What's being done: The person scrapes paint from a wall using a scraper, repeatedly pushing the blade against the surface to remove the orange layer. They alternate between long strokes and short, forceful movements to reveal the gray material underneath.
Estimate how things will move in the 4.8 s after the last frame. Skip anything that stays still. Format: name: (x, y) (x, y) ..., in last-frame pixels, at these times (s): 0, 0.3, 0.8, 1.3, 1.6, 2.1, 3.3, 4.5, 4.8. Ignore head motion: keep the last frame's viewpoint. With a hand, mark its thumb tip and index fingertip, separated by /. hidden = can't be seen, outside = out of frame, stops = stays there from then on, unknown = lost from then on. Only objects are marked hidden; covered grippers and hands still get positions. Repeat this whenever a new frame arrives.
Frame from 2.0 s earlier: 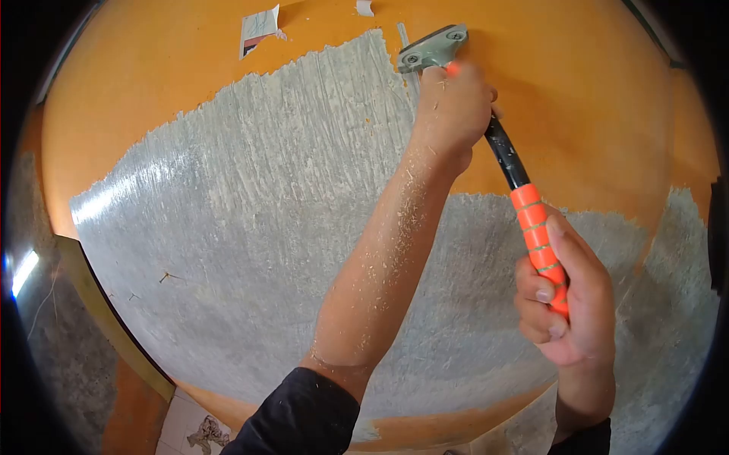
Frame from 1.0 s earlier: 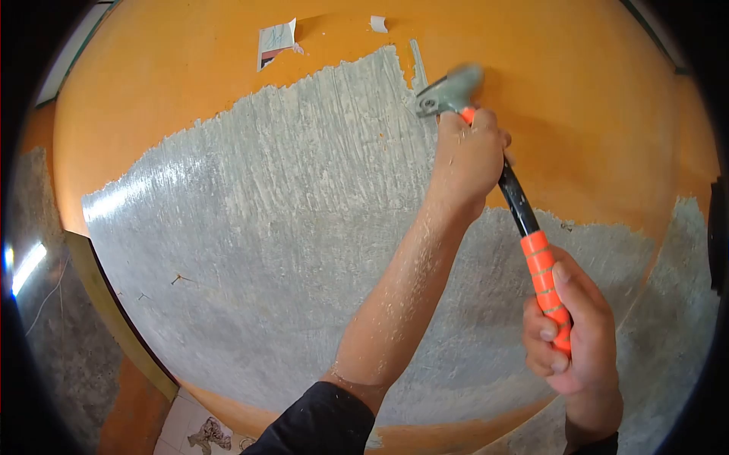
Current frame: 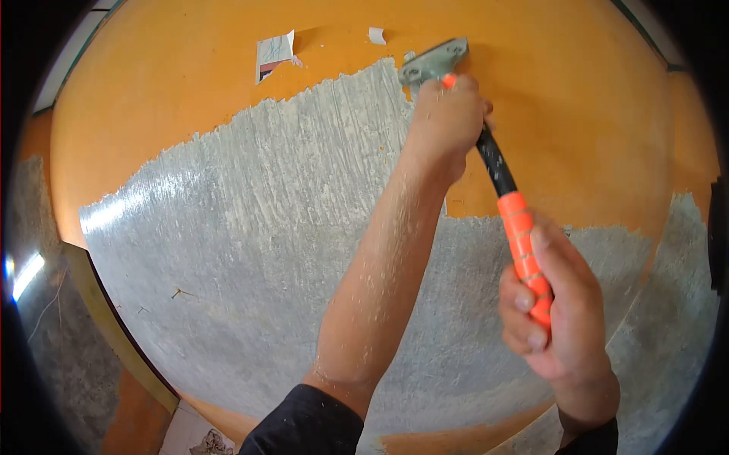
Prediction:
paint scraper with orange and black handle: (496, 165) (497, 161) (494, 255) (500, 247) (505, 244) (498, 203) (494, 175) (487, 182) (490, 180)
left hand: (470, 84)/(473, 95) (467, 80)/(470, 90) (481, 176)/(479, 177) (489, 165)/(484, 154) (493, 166)/(489, 153) (479, 122)/(481, 117) (469, 97)/(475, 96) (463, 98)/(468, 105) (465, 91)/(473, 105)
right hand: (547, 223)/(506, 216) (547, 218)/(509, 209) (525, 320)/(506, 303) (533, 312)/(511, 296) (541, 310)/(514, 295) (538, 267)/(511, 252) (535, 241)/(508, 226) (531, 241)/(497, 229) (533, 244)/(501, 229)

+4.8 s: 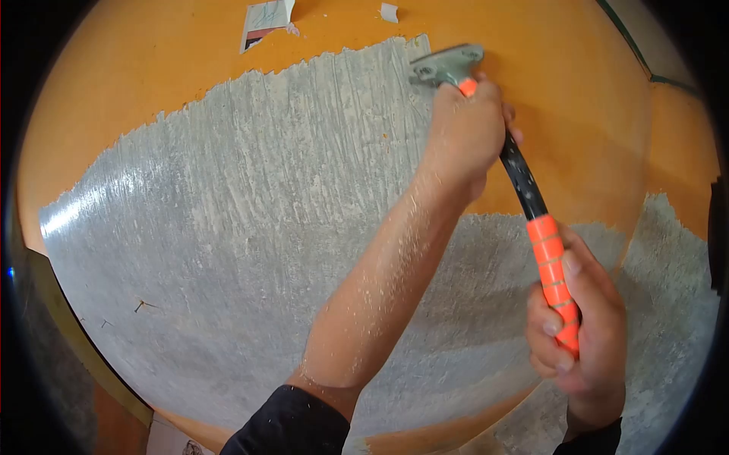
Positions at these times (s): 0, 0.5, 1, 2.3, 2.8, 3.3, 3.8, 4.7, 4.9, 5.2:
paint scraper with orange and black handle: (521, 179) (512, 160) (503, 182) (509, 225) (489, 260) (486, 244) (465, 285) (468, 263) (454, 314) (440, 406)
left hand: (491, 83)/(498, 98) (481, 71)/(487, 81) (482, 92)/(488, 105) (492, 140)/(488, 134) (478, 174)/(475, 167) (471, 159)/(470, 148) (458, 199)/(458, 184) (464, 182)/(462, 170) (463, 247)/(463, 242) (454, 369)/(450, 368)
right hand: (575, 247)/(532, 230) (565, 219)/(523, 207) (548, 245)/(509, 228) (538, 285)/(517, 269) (517, 322)/(501, 301) (514, 306)/(495, 289) (489, 342)/(477, 321) (488, 324)/(473, 306) (469, 367)/(456, 350) (441, 430)/(426, 429)

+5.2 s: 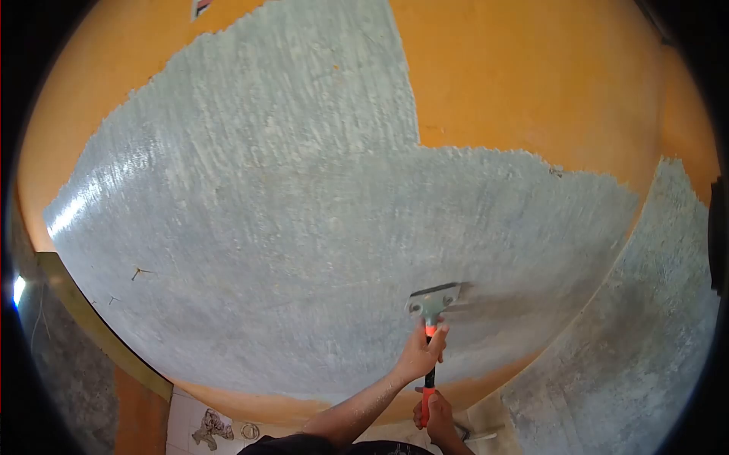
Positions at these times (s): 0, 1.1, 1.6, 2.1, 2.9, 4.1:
paint scraper with orange and black handle: (431, 366) (517, 319) (557, 289) (569, 277) (584, 265) (510, 345)
left hand: (445, 327)/(442, 325) (527, 261)/(525, 260) (574, 234)/(567, 233) (587, 224)/(580, 227) (602, 213)/(593, 219) (528, 300)/(526, 297)
right hand: (432, 393)/(417, 391) (528, 364)/(506, 347) (557, 337)/(546, 320) (569, 324)/(557, 309) (585, 307)/(574, 293) (510, 377)/(491, 372)

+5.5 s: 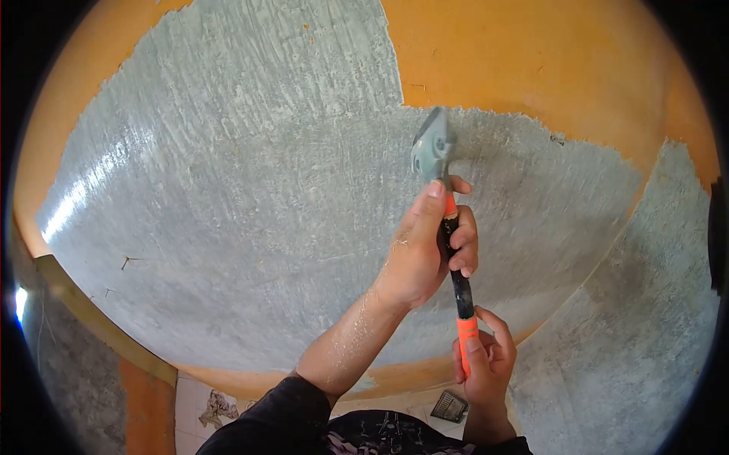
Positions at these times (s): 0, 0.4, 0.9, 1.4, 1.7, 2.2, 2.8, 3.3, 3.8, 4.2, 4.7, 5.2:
paint scraper with orange and black handle: (457, 264) (437, 273) (453, 253) (445, 247) (444, 251) (447, 241) (449, 228) (455, 212) (465, 192) (473, 178) (485, 233) (467, 245)
left hand: (429, 180)/(467, 190) (383, 193)/(429, 196) (381, 158)/(432, 165) (379, 148)/(431, 153) (380, 154)/(432, 158) (384, 147)/(435, 153) (379, 131)/(435, 137) (382, 111)/(436, 114) (383, 86)/(438, 90) (381, 67)/(438, 70) (404, 119)/(458, 127) (395, 145)/(447, 151)
right hand: (469, 338)/(472, 310) (460, 347)/(476, 325) (486, 346)/(499, 311) (480, 348)/(491, 317) (475, 352)/(487, 321) (479, 346)/(492, 311) (485, 338)/(498, 303) (496, 328)/(508, 288) (513, 315)/(526, 273) (522, 299)/(532, 254) (521, 344)/(535, 303) (511, 348)/(517, 313)

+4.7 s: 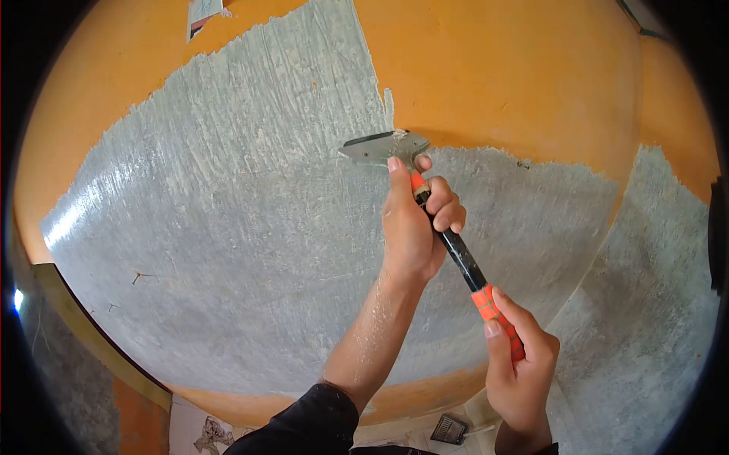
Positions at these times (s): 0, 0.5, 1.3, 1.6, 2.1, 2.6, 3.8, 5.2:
paint scraper with orange and black handle: (452, 241) (440, 252) (437, 209) (439, 189) (438, 177) (443, 142) (465, 196) (455, 191)
left hand: (390, 161)/(430, 165) (384, 181)/(423, 183) (373, 132)/(417, 133) (372, 112)/(415, 115) (369, 97)/(413, 101) (366, 66)/(409, 68) (446, 102)/(447, 120) (446, 104)/(444, 129)
right hand: (491, 327)/(498, 293) (484, 333)/(485, 303) (485, 297)/(489, 264) (496, 280)/(499, 244) (496, 265)/(500, 228) (507, 230)/(505, 190) (511, 261)/(478, 242) (499, 265)/(461, 244)

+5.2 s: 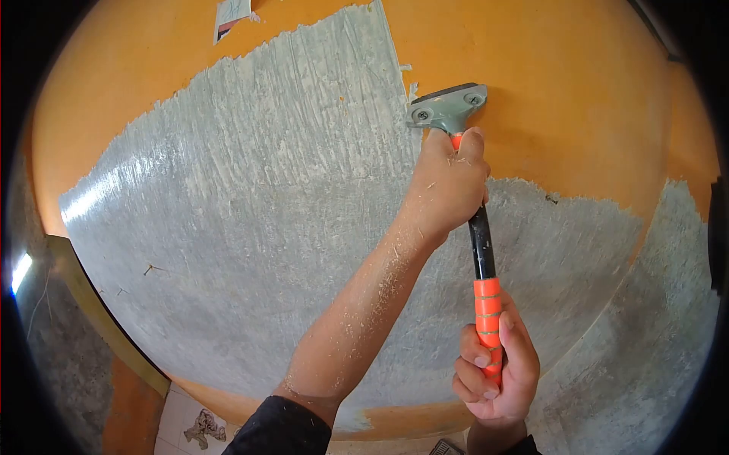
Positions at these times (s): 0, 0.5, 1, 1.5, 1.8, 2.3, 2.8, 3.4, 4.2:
paint scraper with orange and black handle: (480, 227) (488, 189) (487, 208) (498, 169) (498, 166) (500, 161) (501, 149) (501, 131) (494, 96)
left hand: (477, 132)/(474, 159) (473, 94)/(479, 131) (478, 113)/(473, 139) (472, 78)/(480, 110) (470, 74)/(479, 102) (469, 68)/(478, 93) (468, 58)/(476, 82) (468, 42)/(468, 61) (459, 15)/(462, 34)
right hand: (515, 310)/(479, 284) (531, 269)/(490, 245) (533, 286)/(494, 264) (558, 249)/(509, 228) (561, 247)/(514, 220) (558, 243)/(514, 214) (564, 230)/(517, 202) (561, 207)/(516, 179) (558, 168)/(511, 143)

